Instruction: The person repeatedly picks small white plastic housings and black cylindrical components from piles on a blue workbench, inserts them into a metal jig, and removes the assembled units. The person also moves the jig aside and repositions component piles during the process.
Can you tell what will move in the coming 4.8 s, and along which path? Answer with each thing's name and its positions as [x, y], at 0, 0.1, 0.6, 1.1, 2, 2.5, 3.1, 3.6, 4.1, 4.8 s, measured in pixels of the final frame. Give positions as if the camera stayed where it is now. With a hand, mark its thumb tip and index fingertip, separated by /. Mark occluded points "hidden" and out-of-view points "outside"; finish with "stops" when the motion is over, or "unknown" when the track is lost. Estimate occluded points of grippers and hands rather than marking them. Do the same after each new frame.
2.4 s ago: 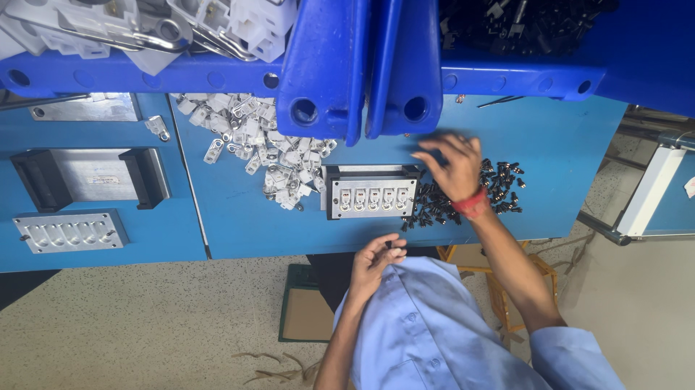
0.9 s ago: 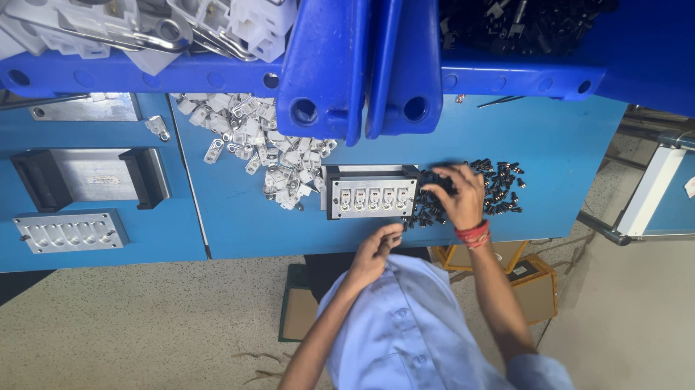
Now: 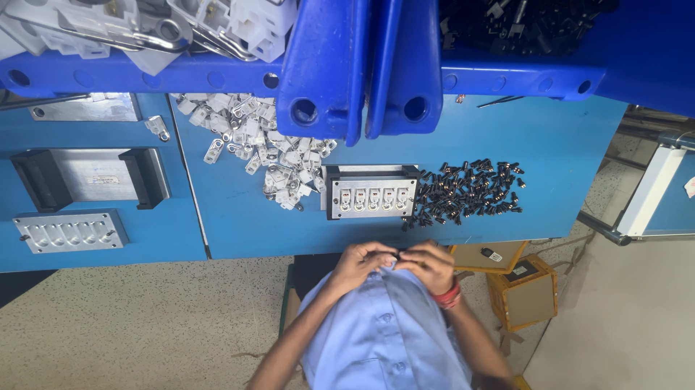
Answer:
metal five-slot jig plate: [374, 198] [374, 198] [374, 198] [374, 198] [374, 198] [374, 198] [373, 199] [373, 199] [335, 229] [74, 184]
thin black tweezers: [500, 101] [500, 101] [500, 101] [500, 101] [515, 101] hidden hidden hidden hidden hidden
left hand: [389, 255]/[394, 250] [391, 259]/[394, 256] [408, 244]/[408, 246] [382, 281]/[374, 273] [386, 313]/[384, 276] [372, 323]/[373, 277] [307, 351]/[321, 309] [330, 352]/[335, 310] [310, 342]/[319, 303] [145, 342]/[188, 304]
right hand: [397, 265]/[404, 251] [393, 268]/[402, 254] [417, 228]/[431, 228] [451, 169]/[463, 171] [510, 98]/[516, 100] [374, 227]/[383, 184] [382, 221]/[386, 181] [390, 218]/[383, 174] [358, 254]/[352, 202] [96, 173]/[86, 155]

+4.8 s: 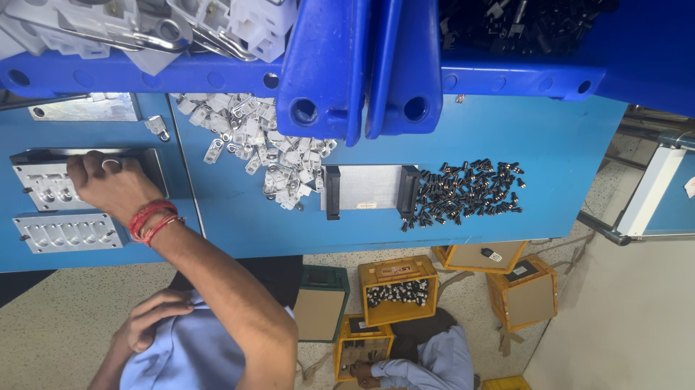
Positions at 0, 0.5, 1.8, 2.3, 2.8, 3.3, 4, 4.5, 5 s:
metal five-slot jig plate: [72, 185] [85, 190] stops
metal five-slot jig plate: [71, 232] [71, 232] [377, 207] [378, 200] stops
pile of white plastic housings: [266, 143] [266, 143] [266, 143] [266, 143] [266, 143] [256, 157] [264, 164] stops
small white plastic housing: hidden hidden hidden hidden hidden hidden [276, 237] [276, 237] [272, 254]
left hand: [145, 345]/[188, 306] [148, 337]/[177, 303] [356, 329]/[358, 297] [183, 143]/[162, 129] [211, 152]/[195, 128] [220, 149]/[220, 119] [231, 182]/[215, 138] [298, 252]/[291, 240] [278, 256]/[265, 250]
right hand: [95, 174]/[85, 156] [42, 218]/[51, 209] [389, 232]/[380, 183] [365, 226]/[375, 198] [351, 177]/[353, 137] [297, 149]/[294, 129] [419, 229]/[408, 209] [405, 242]/[411, 231] [391, 245]/[394, 237]

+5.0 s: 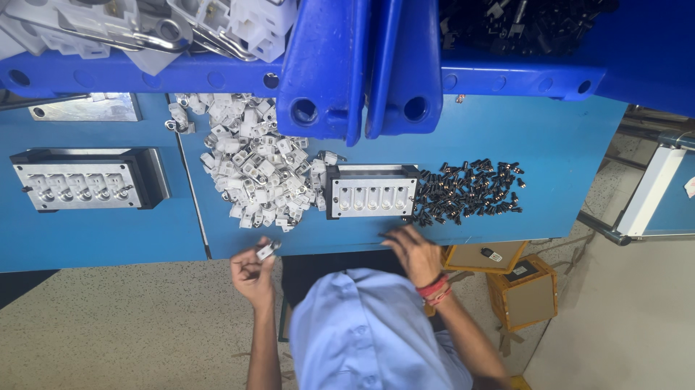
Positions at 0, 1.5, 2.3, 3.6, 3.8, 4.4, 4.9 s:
thin black tweezers: hidden [382, 263] [431, 219] [353, 260] [356, 259] [386, 263] [375, 261]
small white plastic housing: [266, 251] [361, 246] [403, 196] stops
small white plastic housing: [329, 159] [329, 159] hidden [324, 242] [328, 247] [362, 263] [339, 260]
left hand: [272, 254]/[259, 248] [363, 268]/[366, 236] [328, 165]/[337, 157] [320, 248]/[326, 241] [324, 253]/[330, 239] [365, 279]/[366, 252] [344, 265]/[347, 252]
right hand: [385, 244]/[389, 235] [376, 274]/[380, 257] [408, 215]/[422, 198] [334, 259]/[334, 250] [335, 258]/[337, 250] [363, 264]/[373, 256] [359, 258]/[357, 254]

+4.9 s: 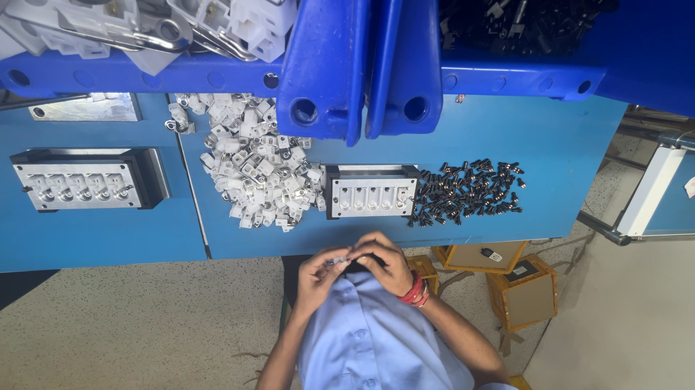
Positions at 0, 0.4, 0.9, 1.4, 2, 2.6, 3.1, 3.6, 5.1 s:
thin black tweezers: [375, 261] [373, 269] [372, 279] [385, 261] hidden hidden [375, 266] [372, 286] [426, 230]
small white plastic housing: [339, 260] [334, 257] [345, 254] [371, 256] [388, 197] stops
small white plastic housing: hidden hidden hidden hidden hidden [348, 246] [351, 262] [350, 258] [374, 197]
left hand: [344, 265]/[346, 251] [342, 262]/[344, 245] [350, 260]/[353, 243] [365, 286]/[356, 243] [312, 213]/[319, 194] [353, 251]/[351, 234] [353, 270]/[359, 250] [353, 263]/[356, 245] [343, 256]/[340, 243]
right hand: [359, 258]/[356, 254] [365, 287]/[358, 278] [367, 283]/[359, 274] [369, 263]/[375, 242] [400, 211]/[407, 194] [403, 225]/[407, 220] [354, 271]/[361, 259] [378, 304]/[374, 293] [408, 234]/[411, 225]

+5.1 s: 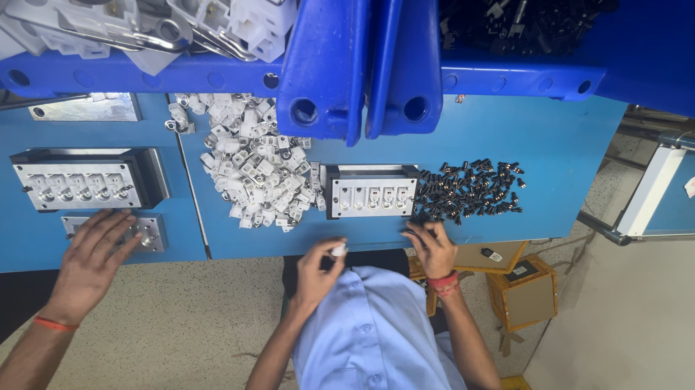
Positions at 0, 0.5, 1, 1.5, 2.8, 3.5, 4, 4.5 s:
thin black tweezers: [426, 230] [400, 252] [366, 280] [365, 280] hidden hidden hidden hidden
small white plastic housing: [339, 250] [339, 254] [339, 258] [343, 257] [359, 197] stops
small white plastic housing: hidden hidden hidden hidden hidden [304, 246] [319, 250] [337, 254]
left hand: [342, 256]/[339, 243] [360, 266]/[367, 247] [341, 262]/[344, 244] [346, 262]/[348, 245] [295, 232]/[288, 226] [307, 248]/[299, 236] [316, 251]/[323, 242] [334, 254]/[341, 246]
right hand: [407, 234]/[410, 225] [369, 271]/[373, 260] [372, 294]/[365, 285] [369, 293]/[363, 282] [378, 215]/[384, 198] [400, 236]/[404, 227] [329, 262]/[333, 248] [347, 259]/[349, 246]

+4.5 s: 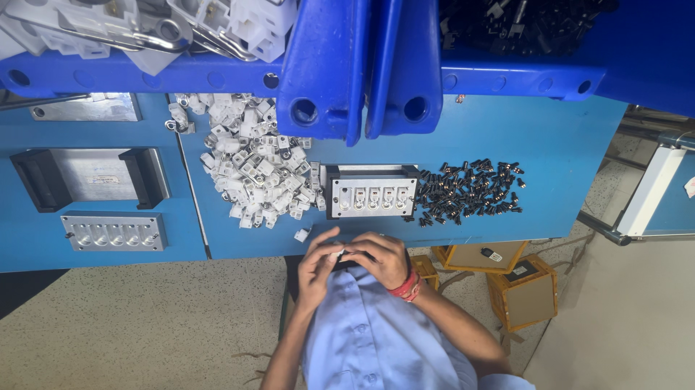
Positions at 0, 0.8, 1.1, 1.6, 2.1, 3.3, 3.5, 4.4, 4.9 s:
metal five-slot jig plate: [372, 198] [372, 198] [372, 198] [372, 198] [372, 198] [80, 189] stops
metal five-slot jig plate: [114, 233] [114, 233] [114, 233] [114, 233] [114, 233] [114, 233] [114, 233] [374, 198] [374, 198]
thin black tweezers: hidden hidden [359, 284] [375, 282] hidden [443, 245] [419, 249] [437, 252] [403, 261]
small white plastic housing: [402, 196] [402, 196] [402, 196] [402, 196] [402, 196] [115, 186] stops
small white plastic housing: [388, 197] [388, 197] [388, 197] [388, 197] [388, 197] [97, 185] stops
small white plastic housing: [374, 197] [374, 197] [374, 197] [374, 197] [374, 197] [78, 186] stops
small white plastic housing: [359, 197] [359, 197] [359, 197] [359, 197] [359, 197] [59, 186] stops
small white plastic housing: [338, 253] [337, 249] [332, 253] [350, 256] [365, 234] [40, 187] stops
left hand: [334, 254]/[342, 246] [341, 254]/[343, 239] [336, 259]/[341, 242] [354, 266]/[357, 246] [355, 264]/[345, 227] [68, 205]/[87, 194] [147, 237]/[122, 213] [415, 230]/[406, 174] [316, 242]/[307, 228]
right hand: [347, 259]/[349, 246] [363, 267]/[359, 261] [354, 288]/[349, 278] [369, 285]/[362, 276] [359, 246]/[366, 225] [432, 236]/[437, 227] [408, 240]/[411, 230] [423, 246]/[430, 235] [384, 253]/[386, 244]

